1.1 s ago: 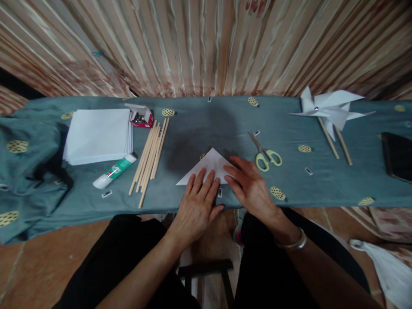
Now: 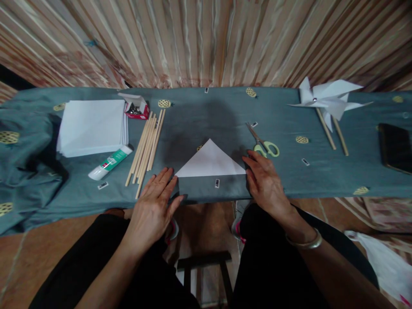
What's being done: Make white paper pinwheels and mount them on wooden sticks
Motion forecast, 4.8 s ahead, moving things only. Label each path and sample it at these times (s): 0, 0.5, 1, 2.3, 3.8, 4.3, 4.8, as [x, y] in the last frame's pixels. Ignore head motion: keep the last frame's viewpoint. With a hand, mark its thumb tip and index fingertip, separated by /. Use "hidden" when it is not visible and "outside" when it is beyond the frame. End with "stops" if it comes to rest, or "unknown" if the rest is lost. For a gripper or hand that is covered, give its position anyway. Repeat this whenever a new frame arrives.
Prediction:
white square paper sheet: [210, 163] [205, 163] [216, 157] [163, 110] [177, 118] [180, 120] [179, 121]
green-handled scissors: [261, 143] [261, 143] [261, 143] [235, 146] [216, 171] stops
left hand: [181, 198]/[180, 179] [175, 176]/[167, 159] [202, 169]/[201, 167] [149, 129]/[148, 128] [160, 133]/[155, 134] [162, 135]/[156, 135] [162, 136]/[157, 133]
right hand: [248, 171]/[240, 158] [236, 171]/[232, 171] [248, 153]/[244, 152] [244, 158]/[237, 149] [215, 187]/[209, 177] stops

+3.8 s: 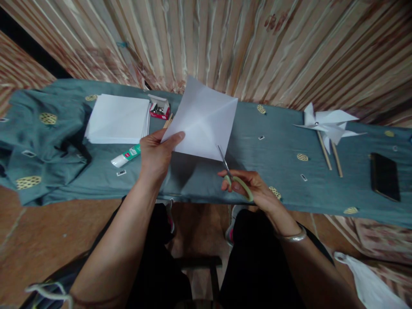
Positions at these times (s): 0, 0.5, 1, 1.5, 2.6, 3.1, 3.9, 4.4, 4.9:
white square paper sheet: [202, 123] [204, 125] [203, 125] [204, 127] [201, 128] [201, 127] [206, 130] [209, 133] [210, 135]
left hand: [186, 133]/[182, 134] [187, 135]/[182, 135] [187, 136]/[183, 133] [187, 135]/[183, 133] [185, 136]/[181, 132] [186, 137]/[183, 133] [190, 139]/[186, 134] [193, 141]/[189, 136] [196, 144]/[191, 141]
right hand: [226, 185]/[219, 178] [226, 186]/[218, 179] [226, 186]/[218, 179] [224, 188]/[217, 179] [221, 191]/[214, 179] stops

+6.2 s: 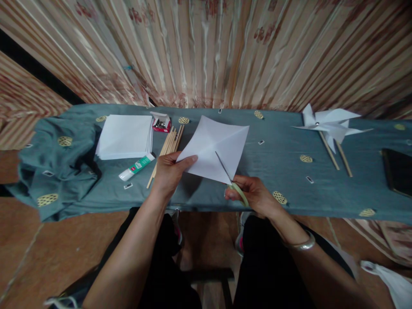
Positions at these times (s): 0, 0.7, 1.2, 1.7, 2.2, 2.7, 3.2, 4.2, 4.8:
white square paper sheet: [214, 149] [214, 148] [210, 146] [214, 161] [222, 170] [239, 144] [227, 145] [192, 131] [199, 133]
green-handled scissors: [232, 182] [232, 182] [231, 182] [279, 156] [255, 171] [257, 160] [259, 148] [228, 188] [226, 182]
left hand: [199, 157]/[196, 157] [200, 158]/[196, 157] [197, 155]/[193, 154] [199, 162]/[194, 155] [211, 165]/[201, 144] [231, 169]/[227, 151] [237, 166]/[231, 158] [174, 136]/[170, 125] [179, 138]/[174, 128]
right hand: [223, 195]/[223, 191] [222, 197]/[223, 192] [223, 200]/[221, 193] [258, 168]/[265, 153] [245, 171]/[247, 158] unknown

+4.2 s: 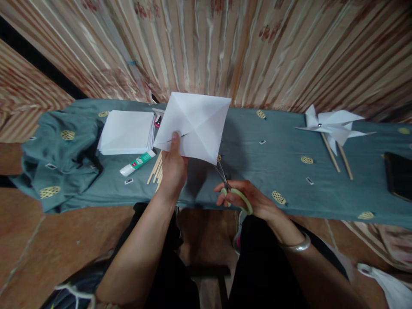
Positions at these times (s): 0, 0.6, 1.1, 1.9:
white square paper sheet: [194, 128] [200, 131] stops
left hand: [175, 133]/[171, 122] [181, 135]/[176, 124] [183, 136]/[177, 126] [187, 136]/[184, 129]

